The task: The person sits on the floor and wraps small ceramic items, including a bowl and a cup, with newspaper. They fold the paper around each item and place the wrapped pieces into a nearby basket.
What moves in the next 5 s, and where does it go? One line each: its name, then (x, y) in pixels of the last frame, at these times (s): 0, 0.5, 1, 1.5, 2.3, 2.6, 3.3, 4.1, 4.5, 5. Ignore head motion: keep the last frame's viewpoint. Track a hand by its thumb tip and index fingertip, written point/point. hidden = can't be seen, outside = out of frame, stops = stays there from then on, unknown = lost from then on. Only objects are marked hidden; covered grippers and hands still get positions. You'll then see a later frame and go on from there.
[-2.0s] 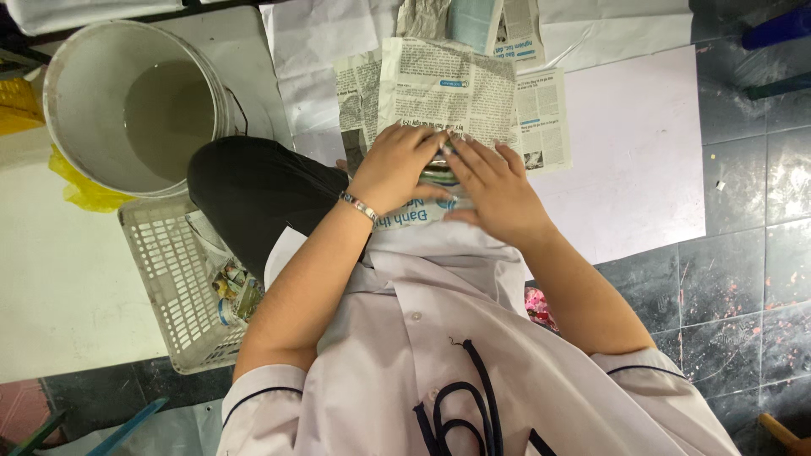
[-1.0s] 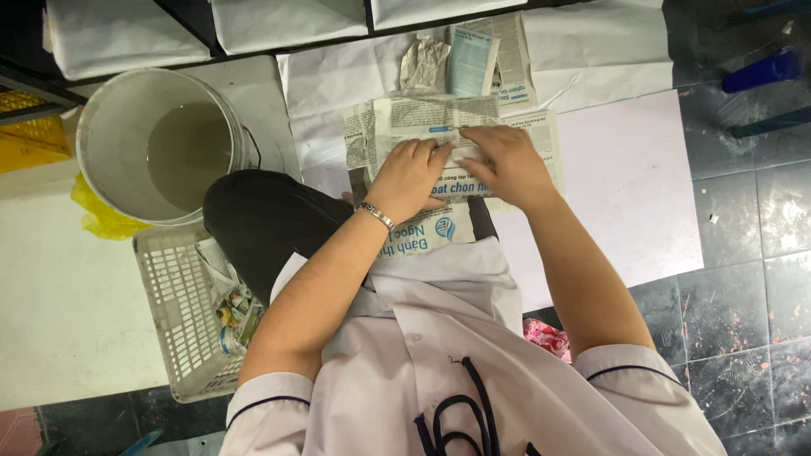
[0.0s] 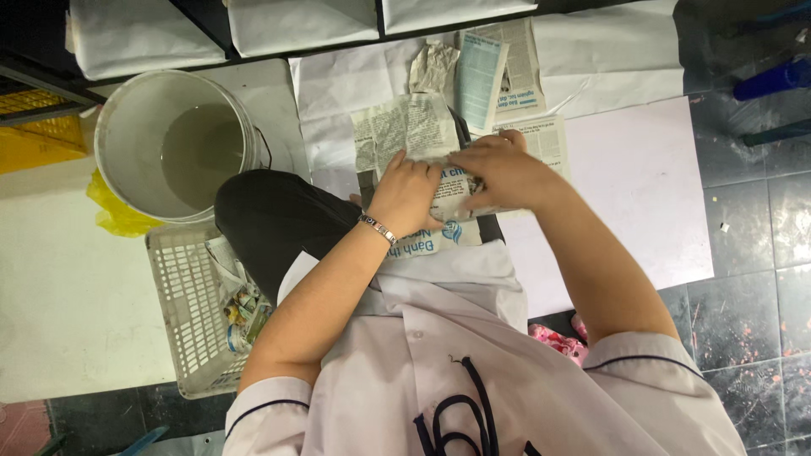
newspaper wrapping sheet with blue 'hoạt chọn' headline: (452, 187) (441, 188) (435, 179) (436, 277) (424, 267) (437, 275) (426, 251) (409, 225) (416, 226) (447, 278)
left hand: (439, 227)/(434, 173) (443, 200)/(422, 133) (438, 215)/(424, 176) (441, 294)/(428, 212) (448, 321)/(417, 222) (438, 337)/(439, 243) (435, 302)/(413, 211) (434, 258)/(376, 193) (440, 261)/(389, 198) (445, 318)/(437, 236)
right hand: (468, 215)/(448, 159) (450, 218)/(449, 162) (443, 201)/(450, 173) (441, 244)/(464, 168) (438, 328)/(445, 290) (510, 280)/(473, 240) (460, 291)/(433, 260) (422, 249)/(438, 231) (411, 275)/(424, 251) (465, 277)/(421, 238)

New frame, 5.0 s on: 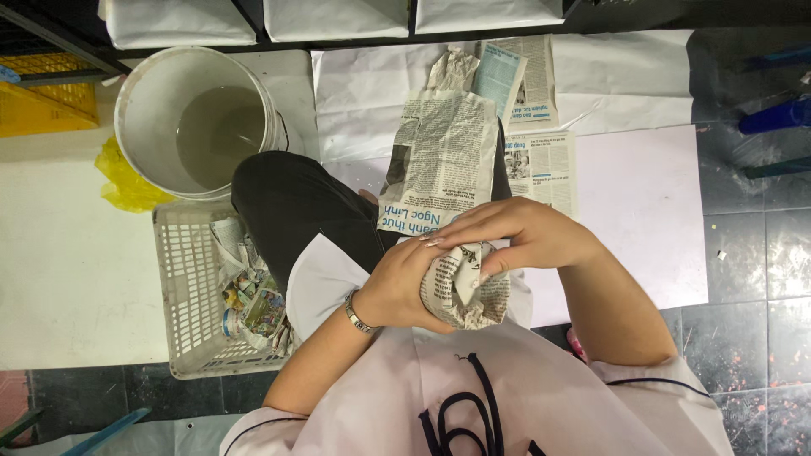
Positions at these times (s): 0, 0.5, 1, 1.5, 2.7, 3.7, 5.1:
newspaper wrapping sheet with blue 'hoạt chọn' headline: (465, 284) (464, 276) (474, 285) (462, 266) (399, 196) (447, 324) (449, 304)
left hand: (459, 325)/(458, 242) (460, 316)/(452, 235) (464, 321)/(471, 246) (461, 300)/(453, 237) (403, 210)/(411, 187) (441, 369)/(456, 282) (460, 349)/(444, 273)
right hand: (484, 282)/(443, 242) (470, 262)/(457, 241) (477, 265)/(439, 230) (457, 238)/(446, 173) (433, 247)/(425, 192) (476, 323)/(459, 311) (449, 294)/(448, 250)

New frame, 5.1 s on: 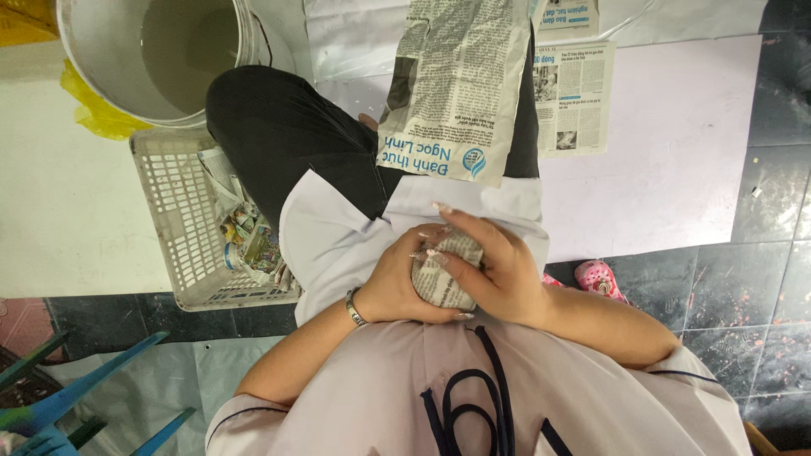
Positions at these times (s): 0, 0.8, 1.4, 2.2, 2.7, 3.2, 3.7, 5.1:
newspaper wrapping sheet with blue 'hoạt chọn' headline: (446, 270) (435, 272) (446, 264) (454, 222) (418, 236) (407, 207) (402, 202) (448, 284)
left hand: (456, 316)/(442, 235) (455, 312)/(445, 239) (456, 304)/(423, 235) (462, 262)/(442, 178) (424, 285)/(425, 198) (396, 243)/(429, 203) (391, 225)/(421, 203) (436, 335)/(466, 253)
right hand: (446, 261)/(446, 212) (438, 293)/(412, 250) (445, 273)/(433, 227) (473, 176)/(436, 182) (468, 237)/(462, 201) (450, 257)/(446, 214) (419, 249)/(431, 215) (498, 250)/(473, 195)

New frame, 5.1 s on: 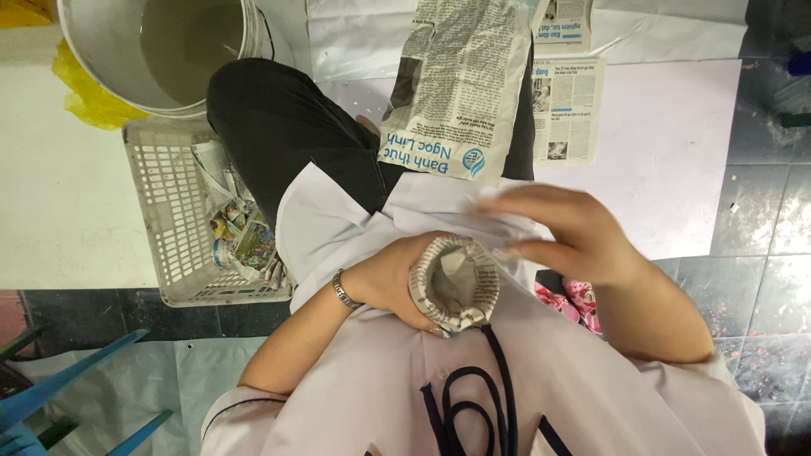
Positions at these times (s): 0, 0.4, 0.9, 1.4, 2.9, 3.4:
left hand: (441, 335)/(472, 255) (445, 341)/(478, 271) (452, 341)/(478, 264) (449, 333)/(480, 250) (456, 325)/(473, 260) (458, 312)/(475, 254)
right hand: (506, 253)/(484, 198) (466, 259)/(434, 243) (457, 268)/(435, 217) (465, 353)/(482, 318) (467, 328)/(426, 224) (454, 293)/(422, 252)

